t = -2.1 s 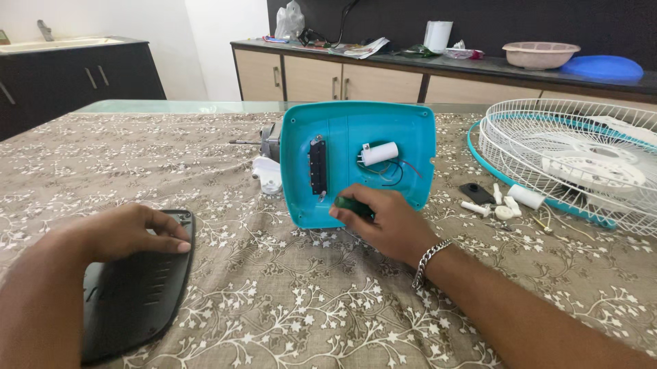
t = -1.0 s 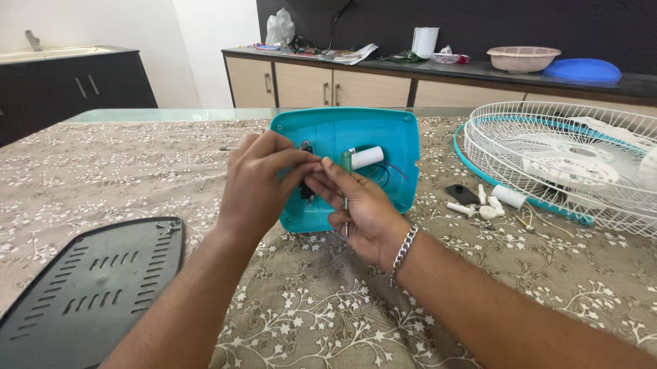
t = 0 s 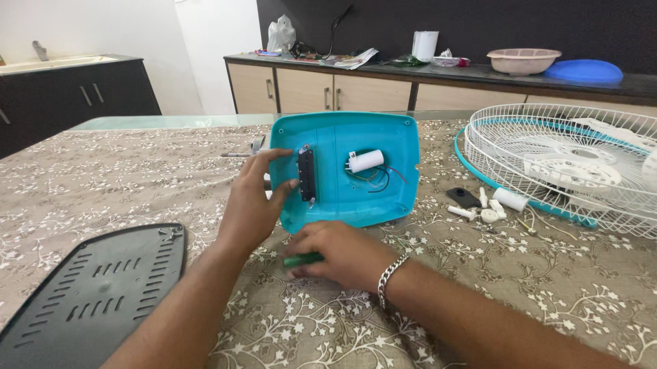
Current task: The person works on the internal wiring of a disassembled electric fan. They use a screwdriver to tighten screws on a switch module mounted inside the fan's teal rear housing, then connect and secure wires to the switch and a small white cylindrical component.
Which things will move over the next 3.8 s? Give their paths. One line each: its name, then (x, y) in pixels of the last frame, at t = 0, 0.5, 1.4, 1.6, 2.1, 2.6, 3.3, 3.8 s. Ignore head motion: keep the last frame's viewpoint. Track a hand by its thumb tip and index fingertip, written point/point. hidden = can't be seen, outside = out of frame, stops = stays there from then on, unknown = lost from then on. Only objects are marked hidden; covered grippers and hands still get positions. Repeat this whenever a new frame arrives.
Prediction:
teal fan housing: (345, 171) (344, 168) (345, 167) (346, 166) (354, 159) (335, 131) (342, 148) (346, 154)
green-handled screwdriver: (305, 260) (309, 245) (334, 235) (328, 236) (349, 194) (347, 153) (352, 191) (350, 192)
left hand: (294, 181)/(287, 152) (300, 192)/(290, 178) (299, 176)/(274, 156) (298, 176)/(265, 167) (318, 174)/(310, 166) (304, 156)/(301, 154) (308, 170)/(305, 166) (311, 173)/(304, 167)
right hand: (293, 275)/(286, 261) (307, 260)/(302, 244) (329, 252)/(329, 237) (327, 250)/(328, 234) (333, 202)/(332, 195) (327, 158)/(327, 149) (327, 195)/(330, 187) (321, 198)/(325, 190)

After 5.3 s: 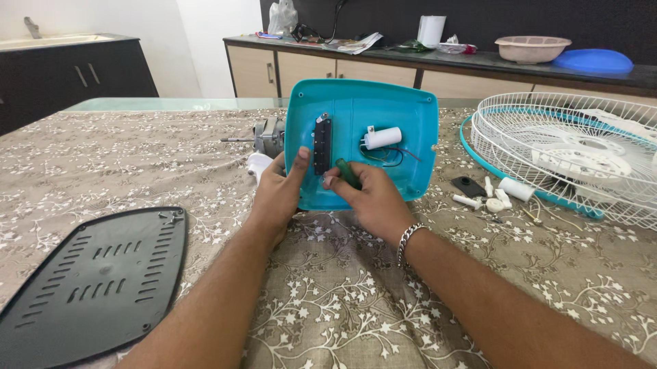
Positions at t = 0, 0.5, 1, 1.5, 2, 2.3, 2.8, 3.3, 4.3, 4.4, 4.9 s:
teal fan housing: (360, 144) (360, 142) (354, 134) stops
green-handled screwdriver: (349, 175) (349, 174) (343, 182) (340, 183) (340, 187) (343, 187) (344, 187) (343, 182) (342, 181) (341, 181) (345, 175)
right hand: (330, 180)/(326, 183) (329, 176)/(332, 178) (327, 183)/(327, 168) (327, 186)/(326, 169) (327, 190)/(326, 168) (328, 193)/(327, 169) (326, 191)/(321, 167) (326, 185)/(327, 169) (329, 185)/(330, 171) (330, 185)/(338, 173) (321, 179)/(341, 175)

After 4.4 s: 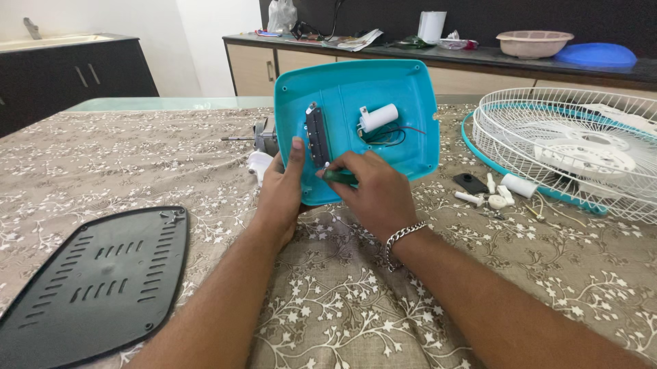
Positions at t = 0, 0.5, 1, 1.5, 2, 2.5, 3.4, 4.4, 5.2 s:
green-handled screwdriver: (342, 178) (345, 173) (371, 137) (376, 149) (369, 154) (356, 151) hidden (335, 152) (338, 155)
left hand: (296, 141)/(310, 145) (294, 140)/(309, 145) (310, 148)/(309, 144) (325, 162)/(323, 148) (319, 160)/(317, 147) (322, 159)/(319, 146) (313, 157)/(315, 144) (312, 157)/(314, 145) (314, 163)/(311, 146)
right hand: (331, 183)/(338, 171) (321, 177)/(342, 172) (394, 121)/(374, 133) (366, 149)/(368, 146) (357, 157)/(359, 151) (336, 162)/(348, 123) (328, 164)/(316, 141) (340, 167)/(331, 131) (344, 167)/(337, 123)

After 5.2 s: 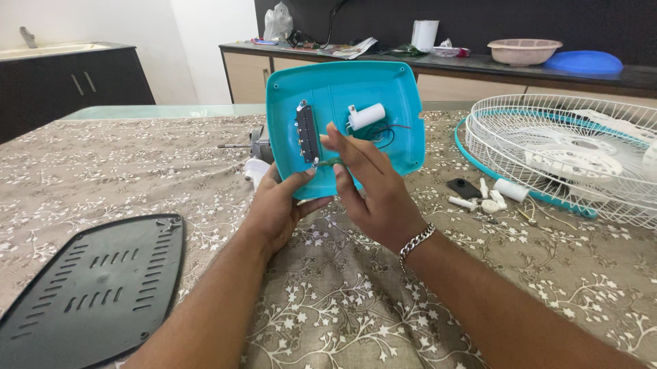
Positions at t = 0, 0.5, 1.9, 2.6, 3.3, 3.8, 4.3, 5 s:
teal fan housing: (344, 126) (370, 143) (354, 133) (351, 131) (353, 132) (352, 136) (341, 132) (351, 157)
green-handled screwdriver: (333, 162) hidden (358, 161) (349, 164) (352, 161) (334, 167) (353, 163) hidden
bunch of thin fan wires: (380, 134) (380, 134) (380, 134) (380, 134) (380, 134) (380, 134) (379, 152) (379, 166)
left hand: (309, 170)/(307, 153) (325, 177)/(323, 156) (315, 171)/(310, 154) (313, 170)/(308, 152) (315, 169)/(309, 153) (316, 174)/(312, 155) (307, 172)/(303, 156) (310, 188)/(306, 163)
right hand: (339, 173)/(331, 131) (337, 172)/(321, 134) (345, 168)/(351, 141) (340, 171)/(339, 153) (341, 167)/(341, 146) (337, 172)/(325, 146) (352, 151)/(363, 134) (371, 178)/(405, 151)

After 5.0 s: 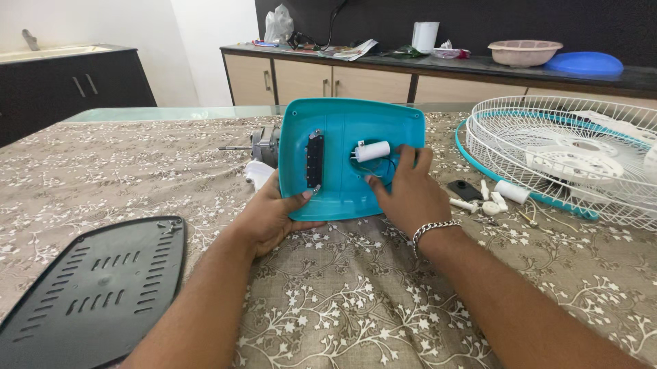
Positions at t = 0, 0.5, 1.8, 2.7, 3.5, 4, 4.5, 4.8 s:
teal fan housing: (350, 159) (350, 159) (325, 160) stops
bunch of thin fan wires: (378, 168) (377, 168) (359, 177) (344, 175) (340, 182) (340, 179) (345, 173) (349, 173)
left hand: (310, 190)/(306, 165) (307, 175)/(309, 167) (355, 186)/(353, 178) (334, 174)/(323, 172) (326, 175)/(325, 168) (326, 179)/(325, 161) (324, 182)/(322, 175) (331, 183)/(331, 175)
right hand: (371, 179)/(404, 152) (373, 171)/(394, 163) (369, 173)/(378, 172) (350, 180)/(348, 161) (356, 176)/(350, 170) (355, 186)/(339, 172) (359, 172)/(359, 169) (364, 166)/(357, 160)

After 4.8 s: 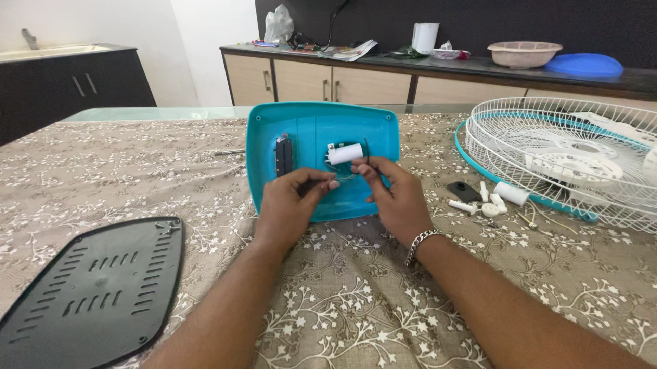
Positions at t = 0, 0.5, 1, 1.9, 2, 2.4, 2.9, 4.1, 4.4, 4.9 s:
left hand: (330, 185)/(330, 177) (336, 187)/(336, 178) (339, 185)/(339, 178) (329, 191)/(331, 168) (328, 185)/(329, 168) (331, 198)/(337, 171) (339, 190)/(341, 177) (336, 184)/(325, 159) (339, 190)/(338, 172) (336, 186)/(333, 179)
right hand: (363, 168)/(356, 162) (364, 167)/(358, 165) (357, 176)/(351, 171) (370, 163)/(369, 161) (367, 165)/(362, 168) (371, 166)/(368, 168) (360, 173)/(352, 170) (346, 186)/(343, 187) stops

